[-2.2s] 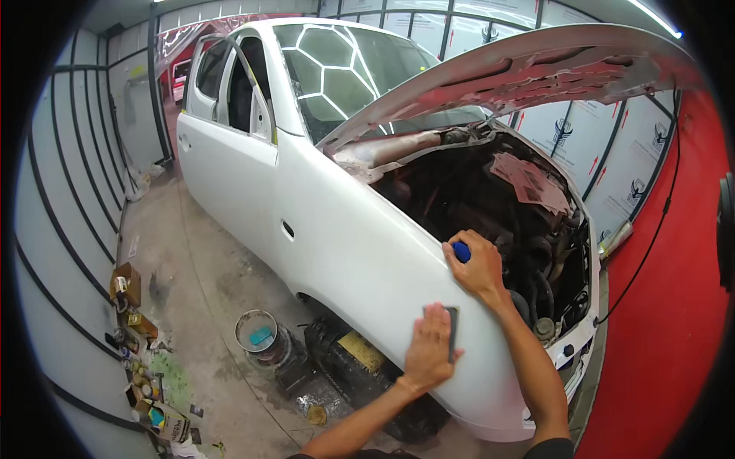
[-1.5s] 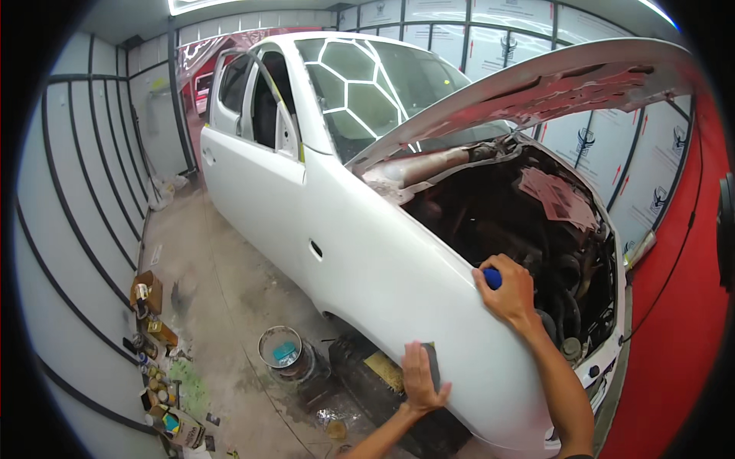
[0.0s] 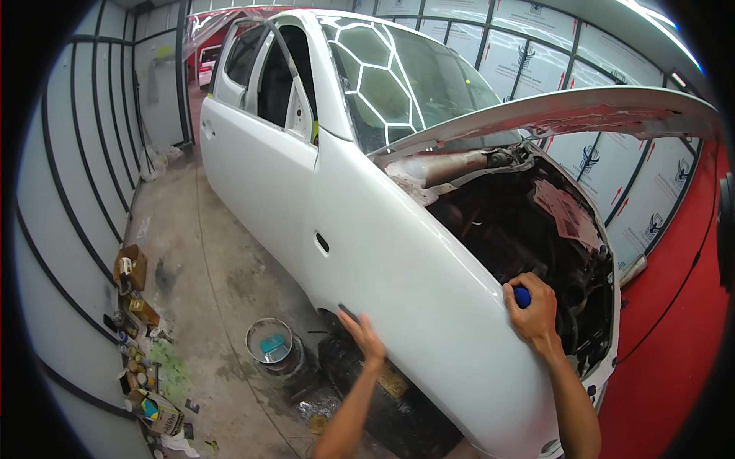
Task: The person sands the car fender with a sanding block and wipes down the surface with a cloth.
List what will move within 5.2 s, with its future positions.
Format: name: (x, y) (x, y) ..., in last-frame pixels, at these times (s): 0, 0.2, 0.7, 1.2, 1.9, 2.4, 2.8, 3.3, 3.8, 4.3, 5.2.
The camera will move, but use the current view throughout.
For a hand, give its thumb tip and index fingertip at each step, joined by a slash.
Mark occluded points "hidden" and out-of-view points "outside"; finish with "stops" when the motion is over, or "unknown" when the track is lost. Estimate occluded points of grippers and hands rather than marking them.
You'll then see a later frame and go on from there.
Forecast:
dark gray sanding block: (349, 314) (313, 297) (343, 309) (305, 272) (390, 297) (344, 244) (370, 240) (449, 297) (484, 329) (428, 236) (483, 341)
small blue cloth: (521, 296) (510, 292) (524, 295) (509, 289) (511, 292) (498, 281) (493, 280) (501, 280) (511, 279) (534, 287) (550, 336)
left hand: (346, 304)/(329, 304) (322, 297)/(313, 300) (347, 313)/(331, 306) (334, 284)/(314, 273) (408, 321)/(368, 286) (378, 263)/(341, 244) (419, 276)/(378, 248) (449, 296)/(415, 263) (480, 323)/(457, 276) (438, 260)/(432, 226) (474, 333)/(463, 297)
right hand: (505, 286)/(511, 287) (490, 285)/(496, 286) (505, 284)/(511, 286) (497, 283)/(503, 283) (496, 283)/(501, 282) (487, 279)/(494, 279) (487, 278)/(493, 278) (489, 278)/(494, 278) (499, 279)/(501, 276) (528, 280)/(530, 277) (548, 330)/(550, 333)

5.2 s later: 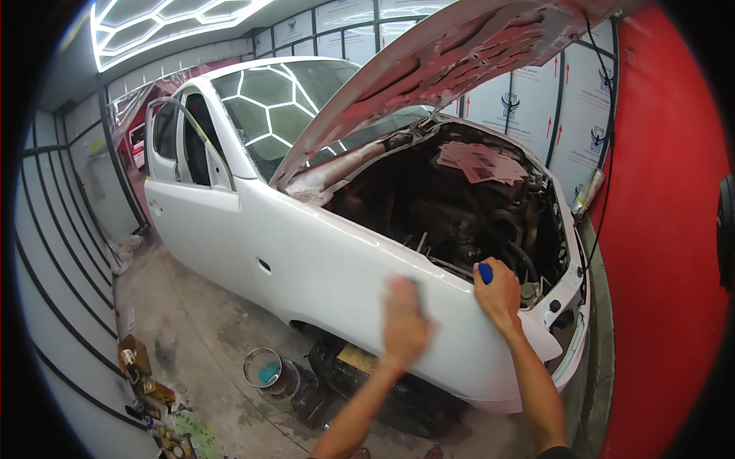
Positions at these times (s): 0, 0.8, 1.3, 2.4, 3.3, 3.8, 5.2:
dark gray sanding block: (416, 297) (375, 301) (362, 306) (321, 309) (323, 315) (280, 294) (459, 321)
small blue cloth: (485, 272) (486, 276) (491, 278) (496, 277) (497, 278) (469, 275) (496, 264)
left hand: (407, 293)/(378, 265) (379, 297)/(335, 274) (354, 301)/(319, 282) (323, 310)/(303, 302) (322, 321)/(305, 316) (311, 300)/(288, 295) (441, 308)/(405, 283)
right hand: (478, 267)/(484, 269) (478, 268)/(484, 271) (481, 270)/(487, 273) (487, 269)/(493, 271) (482, 270)/(487, 271) (468, 269)/(475, 271) (483, 266)/(494, 258)

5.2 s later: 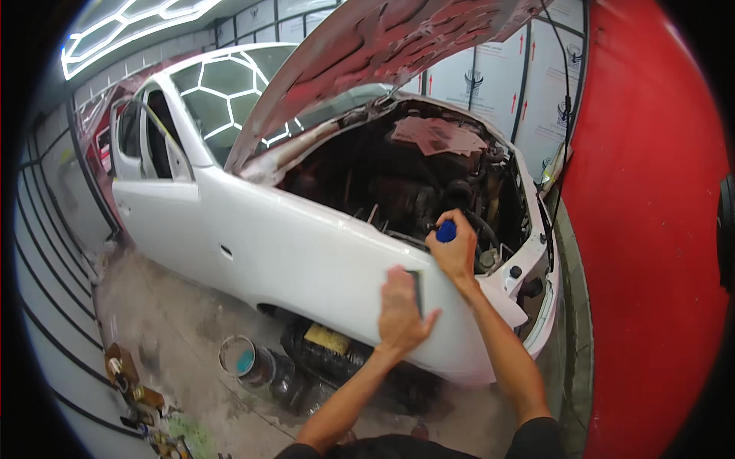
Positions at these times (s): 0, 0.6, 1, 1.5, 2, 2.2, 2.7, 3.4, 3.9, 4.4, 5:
dark gray sanding block: (413, 290) (341, 231) (405, 287) (425, 277) (289, 211) (414, 271) (357, 260) (327, 281) (349, 307) (263, 293) (281, 298)
small blue cloth: (447, 231) (359, 223) (359, 213) (471, 223) (470, 257) (481, 261) (483, 263) (482, 262) (488, 263) (491, 262) (512, 263)
left hand: (395, 278)/(355, 254) (362, 245)/(332, 221) (389, 277)/(367, 250) (418, 287)/(393, 250) (363, 249)/(328, 217) (401, 273)/(369, 238) (352, 264)/(313, 235) (338, 281)/(293, 260) (331, 300)/(295, 282) (288, 301)/(267, 291) (280, 299)/(263, 296)
right hand: (434, 234)/(444, 225) (344, 210)/(358, 230) (354, 198)/(366, 217) (460, 209)/(459, 229) (459, 250)/(468, 261) (471, 251)/(478, 261) (471, 252)/(478, 260) (472, 253)/(479, 261) (479, 251)/(481, 258) (482, 249)/(486, 263) (500, 250)/(502, 266)

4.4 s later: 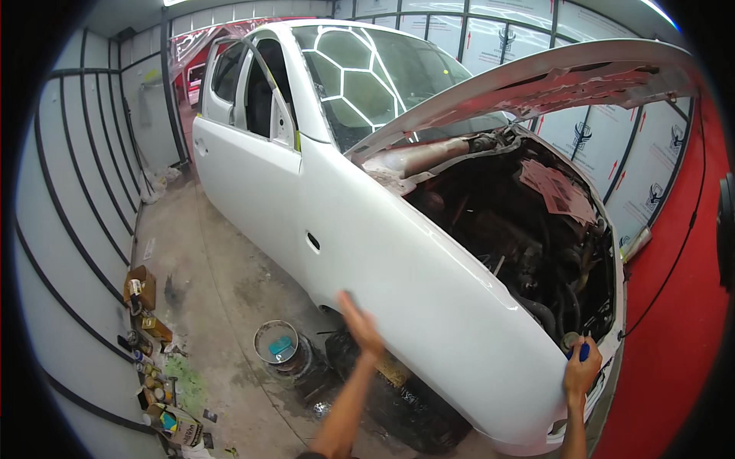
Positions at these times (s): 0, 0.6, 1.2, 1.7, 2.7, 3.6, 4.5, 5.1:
dark gray sanding block: (350, 302) (364, 310) (291, 304) (303, 277) (467, 385) (500, 376) (511, 366) (359, 258)
small blue cloth: (583, 352) (598, 359) (583, 356) (579, 352) (557, 339) (551, 341) (568, 353) (564, 352)
left hand: (376, 321)/(353, 301) (364, 312)/(343, 300) (296, 298)/(301, 299) (316, 283)/(305, 280) (483, 393)/(446, 382) (508, 378)/(483, 359) (496, 351)/(467, 319) (396, 275)/(355, 257)
right hand: (582, 337)/(578, 350) (594, 343)/(588, 357) (584, 341)/(577, 356) (578, 338)/(572, 351) (549, 334)/(552, 334) (546, 337)/(549, 336) (562, 343)/(564, 343) (561, 343)/(562, 346)

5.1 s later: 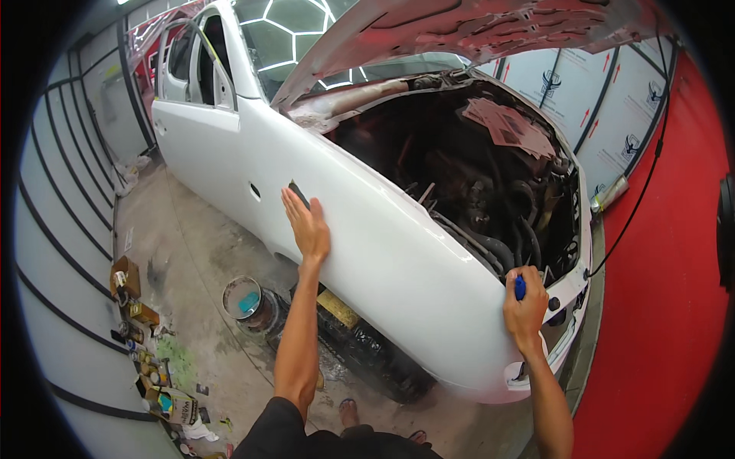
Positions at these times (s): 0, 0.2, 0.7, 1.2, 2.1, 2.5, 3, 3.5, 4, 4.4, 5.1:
dark gray sanding block: (299, 195) (424, 292) (357, 238) (278, 218) (301, 180) (319, 171) (399, 214) (478, 281) (362, 187) (309, 174) (441, 268)
small blue cloth: (519, 288) (535, 294) (535, 295) (524, 292) (514, 286) (506, 285) (512, 285) (519, 286) (509, 283) (501, 282) (517, 288)
left hand: (333, 208)/(298, 196) (405, 268)/(364, 233) (370, 258)/(336, 228) (302, 225)/(283, 221) (336, 196)/(301, 180) (367, 197)/(325, 170) (414, 234)/(386, 192) (448, 268)/(430, 222) (395, 222)/(367, 183) (360, 204)/(323, 174) (451, 288)/(426, 237)
right hand: (515, 278)/(517, 281) (528, 280)/(530, 284) (526, 281)/(528, 284) (519, 281)/(522, 285) (509, 275)/(514, 277) (504, 275)/(509, 277) (506, 275)/(512, 277) (510, 275)/(515, 277) (503, 273)/(509, 276) (499, 274)/(506, 277) (512, 278)/(518, 280)

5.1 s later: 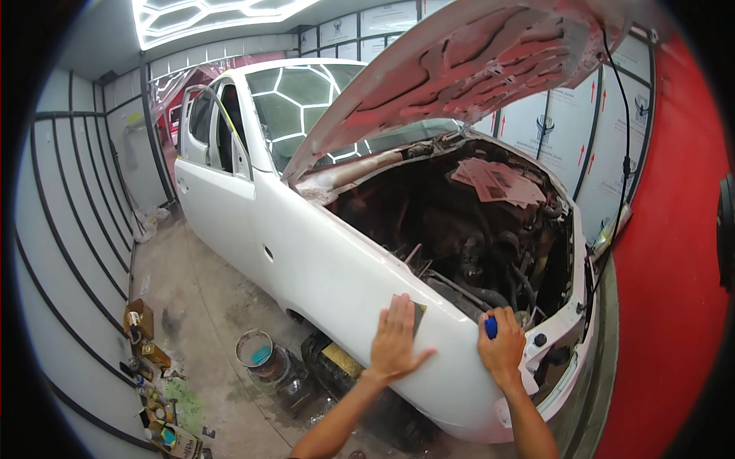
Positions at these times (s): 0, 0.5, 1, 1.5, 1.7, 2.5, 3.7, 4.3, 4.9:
dark gray sanding block: (416, 317) (361, 261) (316, 254) (280, 265) (353, 326) (333, 308) (348, 285) (284, 280) (291, 420)
small blue cloth: (490, 327) (495, 327) (494, 326) (484, 327) (494, 328) (472, 325) (490, 324) (517, 321) (495, 354)
left hand: (428, 334)/(399, 290) (380, 285)/(347, 250) (346, 272)/(311, 249) (311, 274)/(285, 266) (367, 329)/(332, 308) (361, 331)/(329, 314) (386, 307)/(350, 282) (288, 285)/(281, 281) (282, 414)/(293, 412)
right hand: (484, 318)/(492, 319) (487, 318)/(492, 320) (489, 316)/(492, 320) (480, 319)/(486, 320) (486, 317)/(492, 320) (464, 322)/(473, 318) (484, 311)/(484, 314) (514, 306)/(510, 318) (495, 339)/(491, 341)

